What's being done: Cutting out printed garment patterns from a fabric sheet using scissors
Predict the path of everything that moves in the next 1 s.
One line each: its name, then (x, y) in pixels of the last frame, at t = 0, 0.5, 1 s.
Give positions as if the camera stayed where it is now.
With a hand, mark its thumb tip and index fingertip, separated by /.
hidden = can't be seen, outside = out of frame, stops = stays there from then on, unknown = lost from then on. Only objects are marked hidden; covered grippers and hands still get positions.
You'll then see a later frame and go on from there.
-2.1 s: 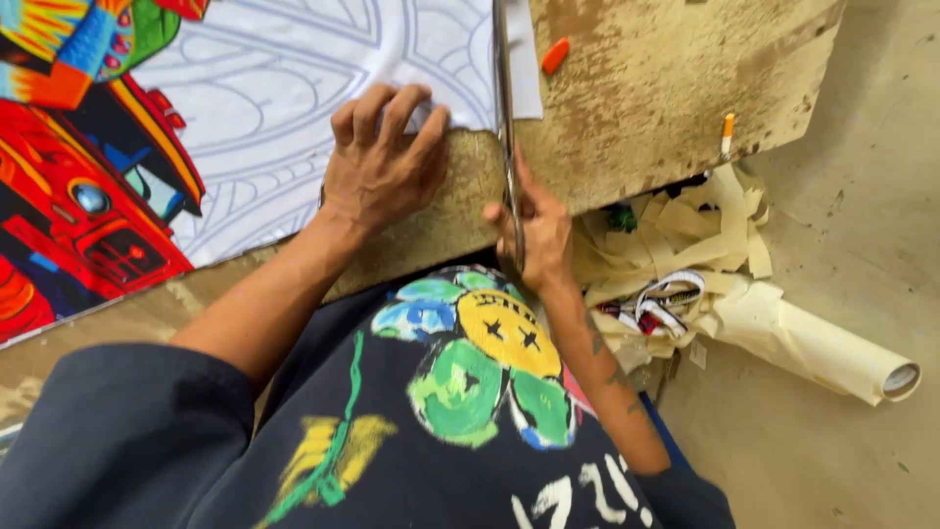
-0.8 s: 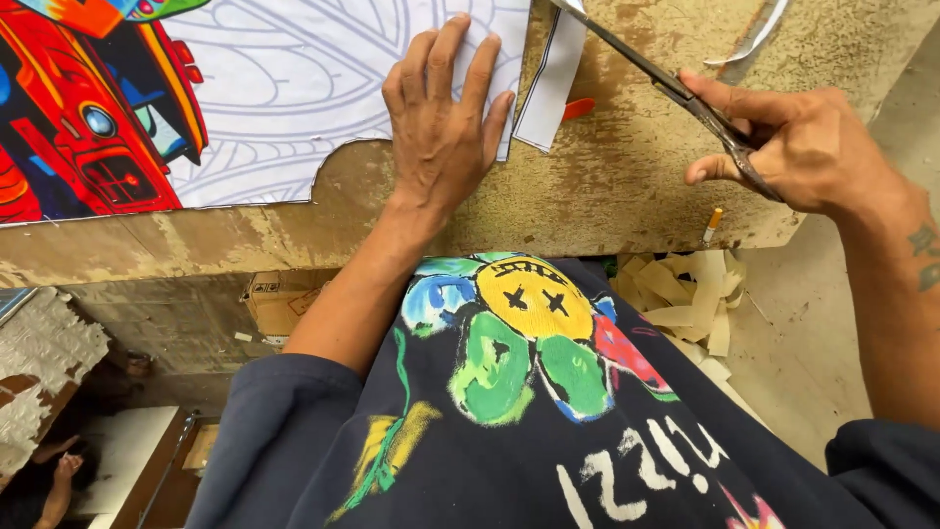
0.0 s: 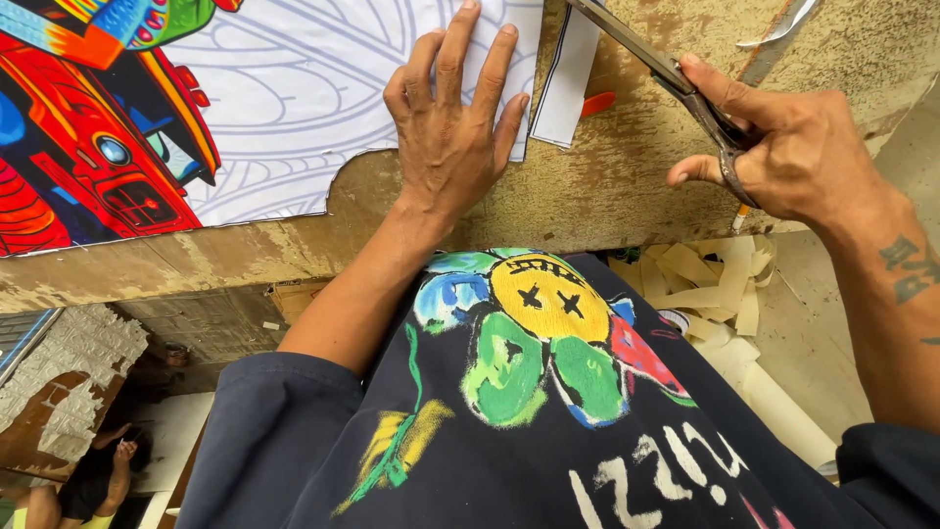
large metal scissors: (681, 88) (671, 108) (598, 121)
left hand: (519, 86)/(509, 33) (523, 86)/(510, 32) (514, 108)/(504, 27)
right hand: (679, 188)/(686, 68) (664, 194)/(674, 92) (579, 208)/(604, 111)

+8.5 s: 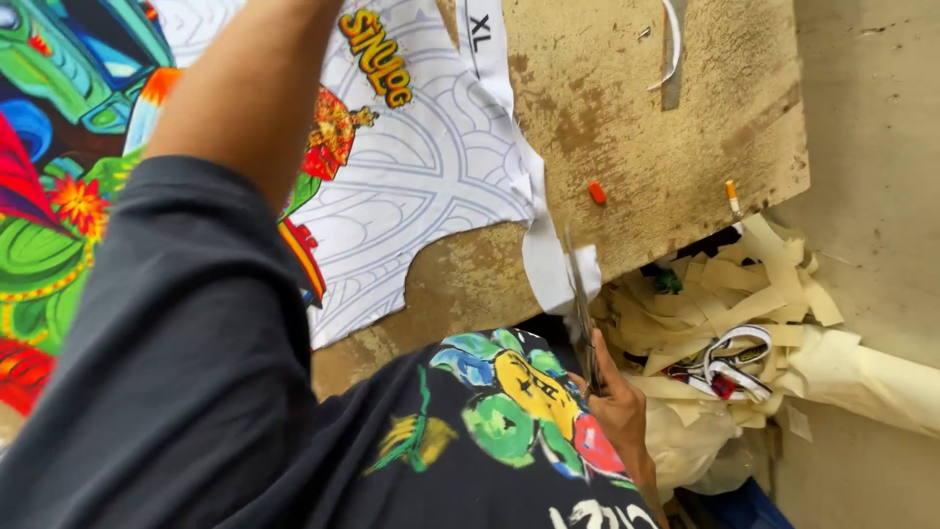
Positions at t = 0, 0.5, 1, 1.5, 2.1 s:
large metal scissors: (582, 316) (614, 269) (664, 206) (661, 158) (641, 139)
white fabric offcut strip marked XL: (492, 73) (492, 73) (497, 59) (515, 50) (489, 66)
right hand: (573, 377)/(600, 335) (601, 328)/(631, 288) (648, 261)/(681, 206) (652, 228)/(682, 157) (634, 215)/(657, 141)

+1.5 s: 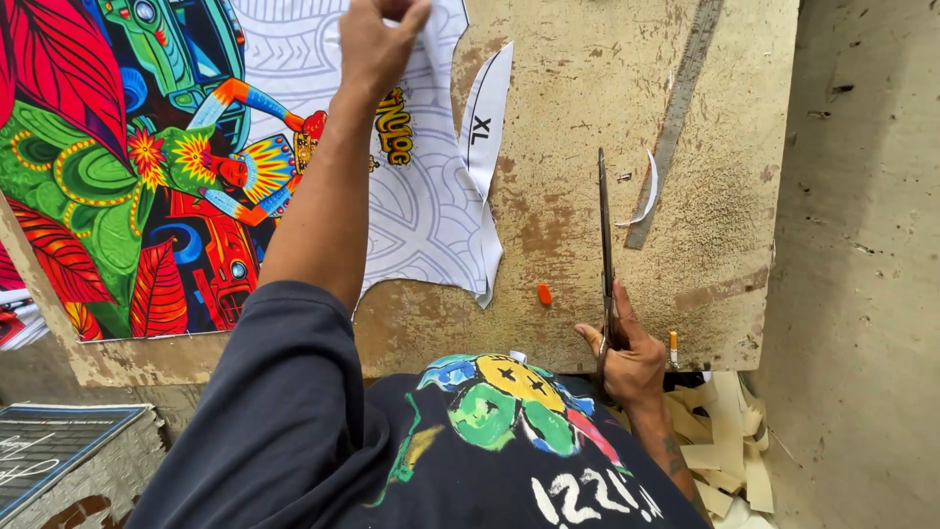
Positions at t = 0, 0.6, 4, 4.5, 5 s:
large metal scissors: (607, 276) (590, 253) (471, 112) (460, 93) (451, 67)
left hand: (432, 2)/(421, 14) (445, 12)/(443, 28) (416, 38)/(413, 51) (415, 33)/(412, 41) (410, 37)/outside
right hand: (579, 333)/(622, 283) (560, 315)/(603, 261) (440, 151)/(493, 97) (423, 112)/(483, 64) (412, 83)/(473, 33)

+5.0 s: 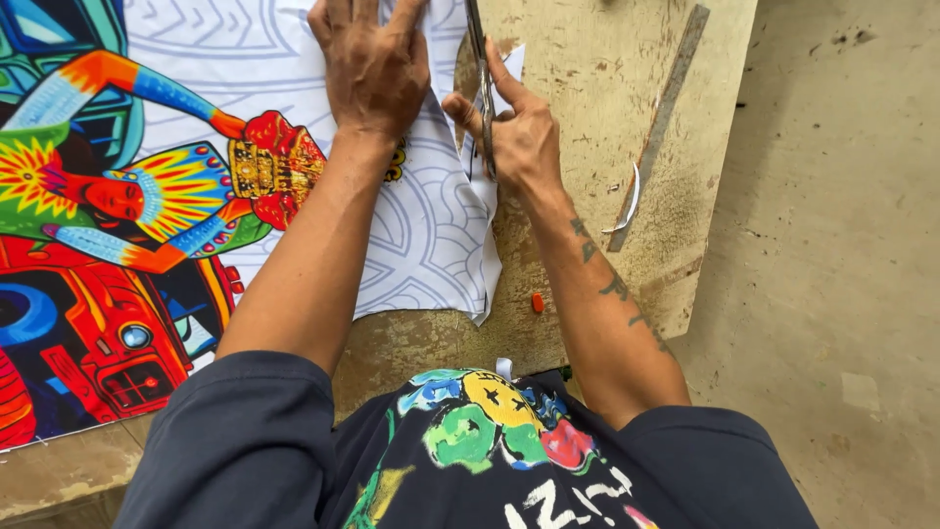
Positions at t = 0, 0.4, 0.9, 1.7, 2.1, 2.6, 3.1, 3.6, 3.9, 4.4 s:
large metal scissors: (482, 73) (479, 49) outside (620, 259) (611, 259) (665, 228) (629, 259) (609, 175) (569, 182) (551, 200)
colorful printed fabric sheet: (169, 198) (169, 198) (169, 198) (169, 198) (169, 198) (176, 305) (226, 338) (326, 371) (318, 364) (318, 364)
white fabric offcut strip marked XL: (482, 169) (482, 169) (482, 169) (482, 169) (482, 169) (639, 95) (629, 70) stops
left hand: (408, 21)/outside (414, 17)/outside (415, 20)/outside (383, 206)/(379, 175) (178, 339)/(44, 347) (221, 362)/(68, 354) (160, 493)/(30, 487) (416, 338)/(411, 325) (426, 339)/(413, 320) (426, 339)/(411, 320)
right hand: (448, 94)/(494, 31) (440, 63)/(493, 4) (477, 8)/outside (582, 319)/(625, 269) (595, 314)/(622, 252) (635, 277)/(674, 220) (647, 328)/(640, 257) (680, 211)/(622, 161) (644, 211)/(594, 175) (613, 241)/(561, 188)

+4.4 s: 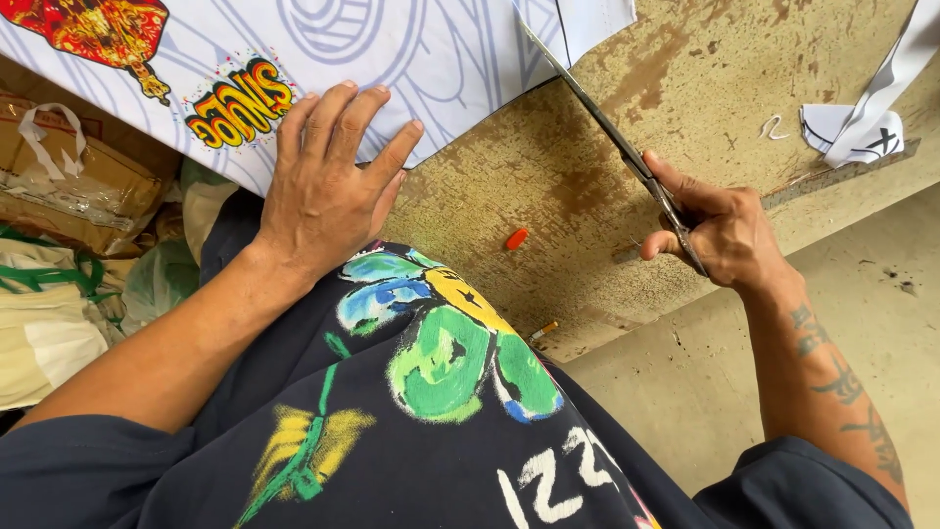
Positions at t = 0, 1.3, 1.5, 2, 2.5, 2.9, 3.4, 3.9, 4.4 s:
large metal scissors: (636, 165) (616, 133) (617, 132) (595, 120) (594, 126) (599, 129) (612, 164) (609, 180) (565, 124)
left hand: (397, 164)/(412, 125) (402, 170)/(417, 127) (404, 171)/(416, 125) (402, 173)/(413, 126) (399, 179)/(415, 130) (419, 183)/(420, 117) (668, 132)/(702, 28) (606, 140)/(638, 67) (466, 144)/(471, 80)
right hand: (645, 254)/(653, 164) (619, 226)/(636, 127) (627, 208)/(638, 128) (589, 224)/(617, 112) (589, 217)/(613, 112) (593, 222)/(617, 116) (584, 216)/(612, 172) (582, 227)/(599, 142) (565, 192)/(583, 111)

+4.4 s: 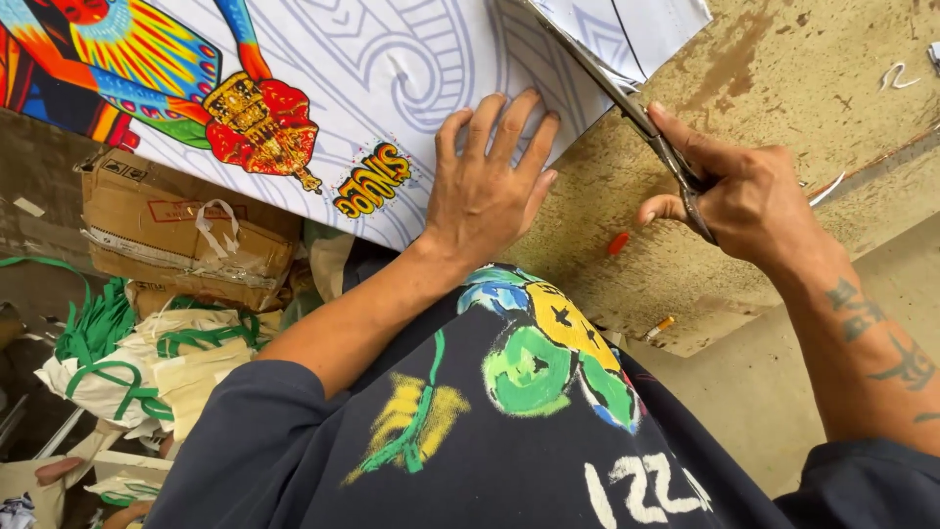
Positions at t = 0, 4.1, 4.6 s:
large metal scissors: (646, 129) (408, 57) (402, 35)
right hand: (658, 193)/(662, 113) (309, 103)/(426, 62) (330, 86)/(431, 47)

